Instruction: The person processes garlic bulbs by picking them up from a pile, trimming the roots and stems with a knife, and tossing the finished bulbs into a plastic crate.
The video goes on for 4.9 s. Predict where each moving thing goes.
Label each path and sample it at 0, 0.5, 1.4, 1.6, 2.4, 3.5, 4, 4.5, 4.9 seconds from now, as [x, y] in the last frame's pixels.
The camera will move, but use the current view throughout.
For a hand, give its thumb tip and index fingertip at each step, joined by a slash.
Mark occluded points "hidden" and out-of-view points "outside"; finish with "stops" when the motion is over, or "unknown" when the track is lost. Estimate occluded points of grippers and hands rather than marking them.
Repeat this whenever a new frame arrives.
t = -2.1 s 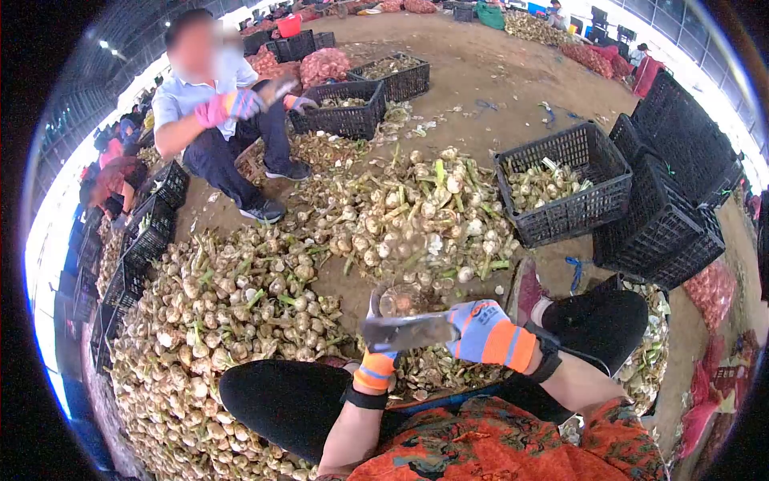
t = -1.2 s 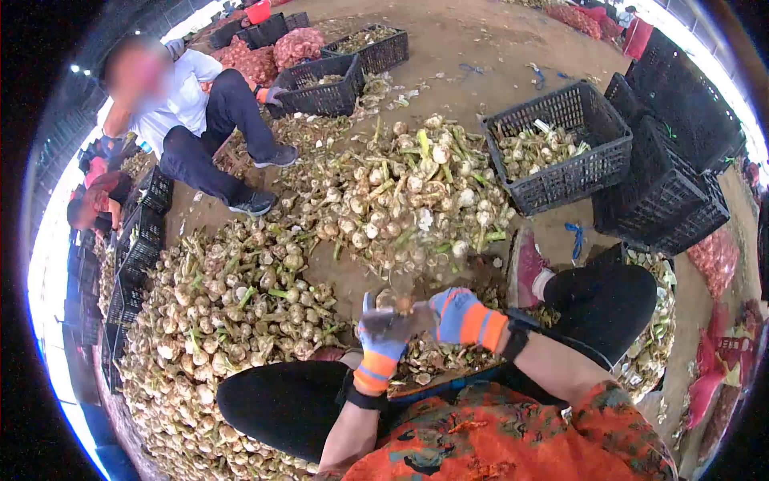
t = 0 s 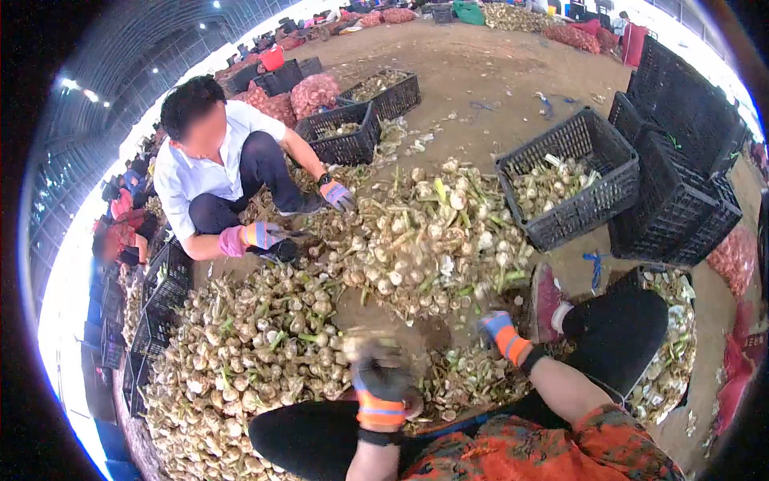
broad-bladed knife: [485, 303] [547, 237] [411, 372] [407, 379] [433, 337] [458, 280] [445, 318] [407, 360] [405, 371]
garlic bulb: hidden [403, 263] [397, 345] [407, 352] [406, 356] hidden hidden hidden hidden
garlic bulb: hidden hidden hidden hidden hidden hidden [411, 327] [401, 333] [404, 349]
left hand: [364, 344]/[366, 339] [412, 271]/[396, 256] [388, 345]/[395, 333] [395, 349]/[403, 337] [423, 363]/[402, 344] [344, 326]/[348, 320] [425, 339]/[398, 307] [395, 341]/[394, 322] [414, 354]/[401, 334]
right hand: [470, 322]/[475, 318] [501, 279]/[498, 280] [451, 386]/[456, 368] [451, 390]/[453, 370] [448, 358]/[454, 345] [480, 298]/[479, 297] [430, 303]/[422, 312] [436, 375]/[442, 351] [446, 379]/[449, 359]

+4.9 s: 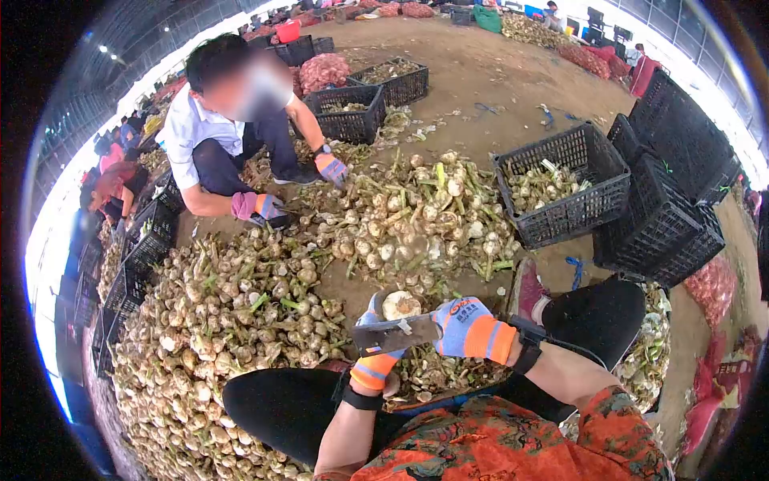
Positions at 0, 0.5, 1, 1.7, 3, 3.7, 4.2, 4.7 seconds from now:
broad-bladed knife: [398, 333] [406, 325] [413, 336] [413, 309] [413, 233] [395, 331] [448, 275] [433, 323]
garlic bulb: [401, 308] [403, 307] [408, 319] [378, 299] hidden hidden hidden hidden
garlic bulb: hidden hidden hidden hidden [370, 288] [394, 308] [387, 306] [358, 302]
left hand: [411, 314]/[400, 293] [420, 327]/[395, 301] [420, 343]/[394, 317] [369, 293]/[379, 293] [378, 289]/[364, 269] [411, 318]/[394, 294] [401, 313]/[386, 295] [344, 297]/[352, 296]
right hand: [440, 343]/[442, 325] [439, 336]/[440, 323] [440, 340]/[444, 330] [418, 329]/[412, 323] [425, 273]/[434, 265] [437, 340]/[438, 322] [445, 305]/[453, 298] [438, 320]/[444, 315]

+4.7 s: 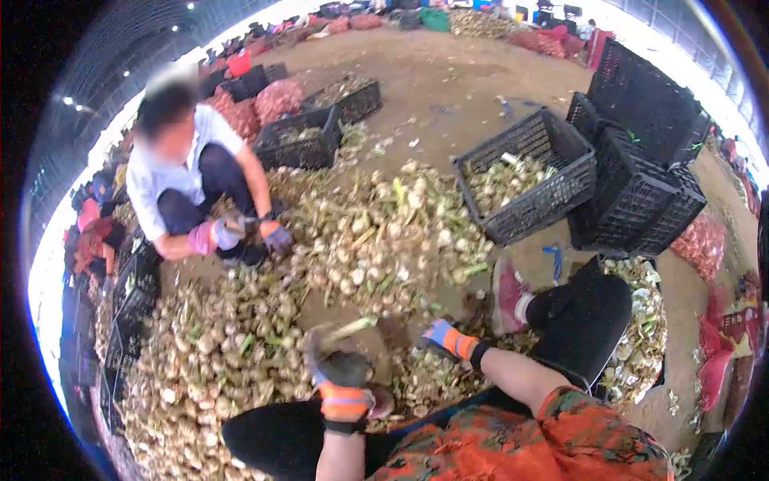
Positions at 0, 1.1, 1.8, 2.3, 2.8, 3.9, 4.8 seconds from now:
broad-bladed knife: [416, 338] [416, 335] [374, 292] [367, 359] [431, 296] [398, 263] [396, 299]
garlic bulb: hidden [349, 339] [361, 322] [374, 331] [386, 351] hidden hidden
left hand: [311, 335]/[318, 332] [363, 336]/[351, 327] [340, 321]/[358, 309] [377, 333]/[366, 318] [393, 354]/[380, 330] [269, 330]/[273, 324] [344, 320]/[343, 306]
right hand: [420, 334]/[425, 328] [425, 336]/[433, 331] [395, 322]/[400, 312] [406, 364]/[407, 345] [445, 322]/[452, 318] [404, 288]/[409, 286] [414, 330]/[416, 316]

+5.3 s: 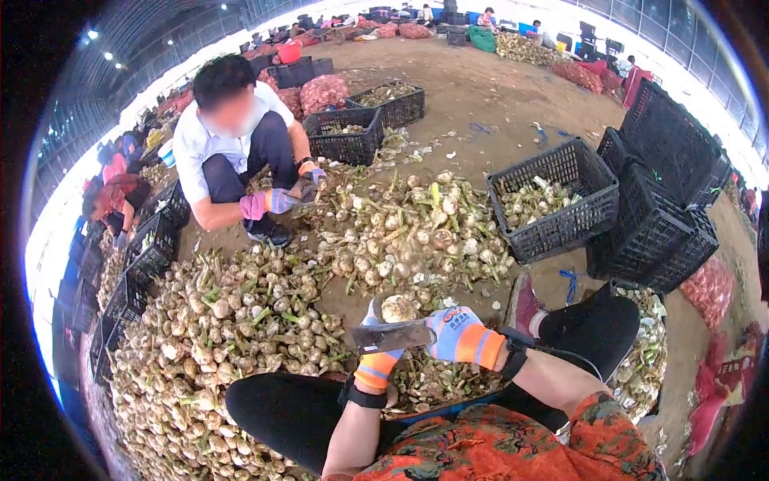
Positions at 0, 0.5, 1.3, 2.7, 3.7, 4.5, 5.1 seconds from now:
broad-bladed knife: [390, 335] [438, 292] [393, 342] [432, 216] [413, 336] [430, 286] [431, 268]
garlic bulb: [398, 310] [402, 328] [398, 319] hidden hidden hidden hidden
left hand: [393, 307]/[397, 295] [419, 342]/[395, 318] [413, 332]/[398, 306] [348, 295]/[344, 282] [358, 305]/[340, 303] [378, 313]/[382, 310] [372, 306]/[384, 284]
right hand: [432, 346]/[435, 330] [452, 323]/[458, 322] [428, 349]/[430, 334] [442, 235]/[449, 229] [427, 353]/[434, 344] [429, 325]/[431, 314] [445, 305]/[449, 291]

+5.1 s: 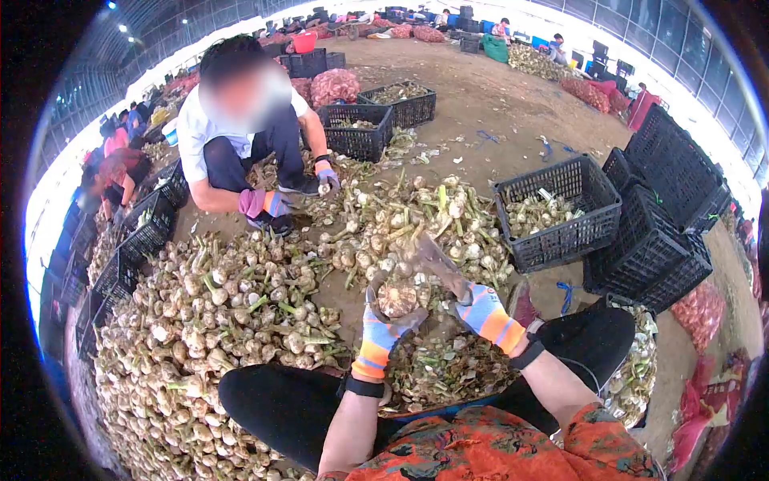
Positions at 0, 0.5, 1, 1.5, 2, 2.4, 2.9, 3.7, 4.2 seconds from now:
broad-bladed knife: [442, 267] [401, 332] [403, 332] [454, 270] [400, 336] [401, 337] [402, 344] [470, 263] [394, 334]
garlic bulb: [398, 297] [404, 307] [406, 311] [403, 317] [406, 313] [411, 315] [410, 319] [390, 316] [394, 315]
left hand: [386, 299]/[397, 279] [388, 298]/[401, 292] [409, 319]/[405, 303] [422, 330]/[396, 301] [370, 305]/[400, 305] [384, 307]/[406, 302] [386, 310]/[408, 306] [378, 316]/[390, 303] [368, 310]/[390, 307]
right hand: [453, 305]/[457, 291] [441, 341]/[445, 327] [439, 342]/[440, 329] [456, 305]/[461, 299] [439, 344]/[441, 332] [442, 347]/[442, 331] [444, 350]/[445, 335] [463, 291]/[466, 291] [433, 337]/[434, 327]

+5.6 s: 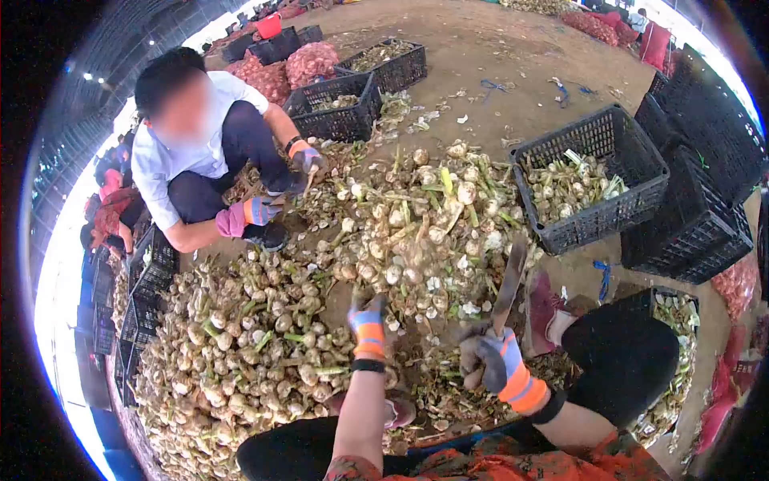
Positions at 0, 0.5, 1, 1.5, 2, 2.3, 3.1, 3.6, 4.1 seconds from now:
broad-bladed knife: [509, 283] [510, 289] [467, 321] [436, 347] [396, 410] [403, 404] [413, 380] [512, 288] [498, 311]
garlic bulb: hidden [396, 272] [398, 337] [401, 387] [404, 380] [403, 388] [360, 382] hidden hidden
garlic bulb: hidden hidden hidden hidden hidden hidden hidden [393, 277] [419, 295]
left hand: [371, 296]/[364, 289] [421, 300]/[408, 276] [405, 357]/[405, 340] [390, 385]/[400, 368] [405, 383]/[398, 368] [418, 398]/[405, 379] [388, 387]/[388, 386] [403, 293]/[380, 280] [420, 314]/[408, 281]
right hand: [476, 339]/[471, 355] [475, 331]/[469, 331] [464, 365]/[460, 353] [451, 397]/[450, 383] [443, 418]/[445, 398] [443, 412]/[446, 391] [431, 395]/[428, 393] [477, 344]/[475, 343] [475, 341]/[471, 338]

